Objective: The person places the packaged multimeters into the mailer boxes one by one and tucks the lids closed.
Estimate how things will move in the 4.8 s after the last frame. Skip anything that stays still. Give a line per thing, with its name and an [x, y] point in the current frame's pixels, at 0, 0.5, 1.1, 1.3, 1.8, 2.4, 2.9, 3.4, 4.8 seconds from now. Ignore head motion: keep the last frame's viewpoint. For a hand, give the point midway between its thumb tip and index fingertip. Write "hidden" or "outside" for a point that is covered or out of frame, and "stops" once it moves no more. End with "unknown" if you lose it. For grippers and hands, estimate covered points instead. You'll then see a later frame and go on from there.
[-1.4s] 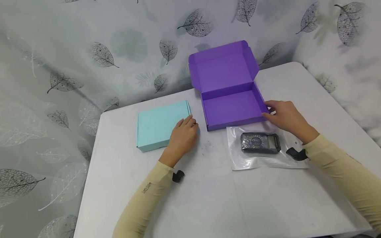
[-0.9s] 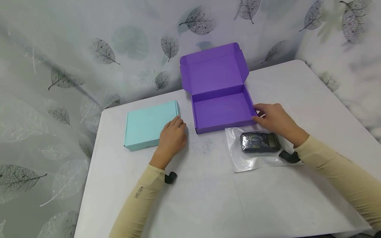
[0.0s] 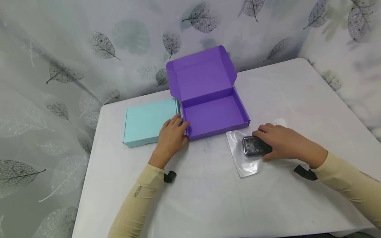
multimeter in clear plastic bag: [260, 146] [252, 150] [236, 137] [231, 130] [216, 122] [205, 109] [207, 108] [209, 116] [213, 119]
right hand: [260, 149] [253, 149] [236, 135] [231, 129] [217, 121] [207, 109] [208, 108] [209, 115] [211, 115]

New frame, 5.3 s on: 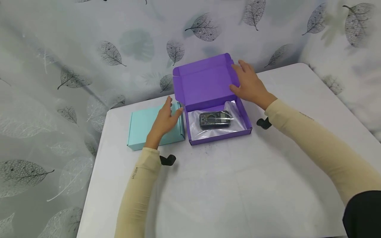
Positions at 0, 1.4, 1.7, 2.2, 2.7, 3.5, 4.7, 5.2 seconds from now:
purple mailer box: [212, 102] [211, 104] [210, 106] [208, 109] [209, 110] [211, 109] [210, 103] [213, 107]
right hand: [232, 77] [238, 80] [237, 81] [237, 83] [236, 87] [238, 86] [240, 87] [241, 92]

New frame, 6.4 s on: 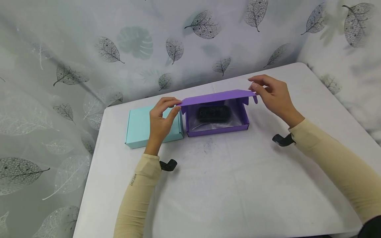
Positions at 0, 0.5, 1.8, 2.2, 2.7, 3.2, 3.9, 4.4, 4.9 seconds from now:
left hand: [181, 105] [182, 109] [186, 122] [187, 125] [189, 128] [189, 135] stops
right hand: [253, 83] [252, 96] [248, 112] [247, 115] [247, 118] [250, 124] [251, 130] stops

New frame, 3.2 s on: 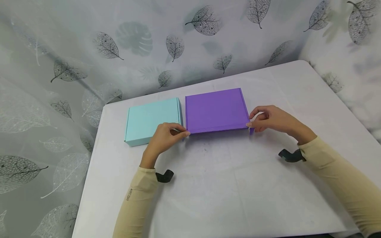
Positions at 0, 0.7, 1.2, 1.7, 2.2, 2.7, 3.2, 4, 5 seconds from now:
right hand: [251, 122] [252, 128] [253, 129] [252, 128] [248, 120] [246, 119] [245, 121] [244, 121] [242, 119]

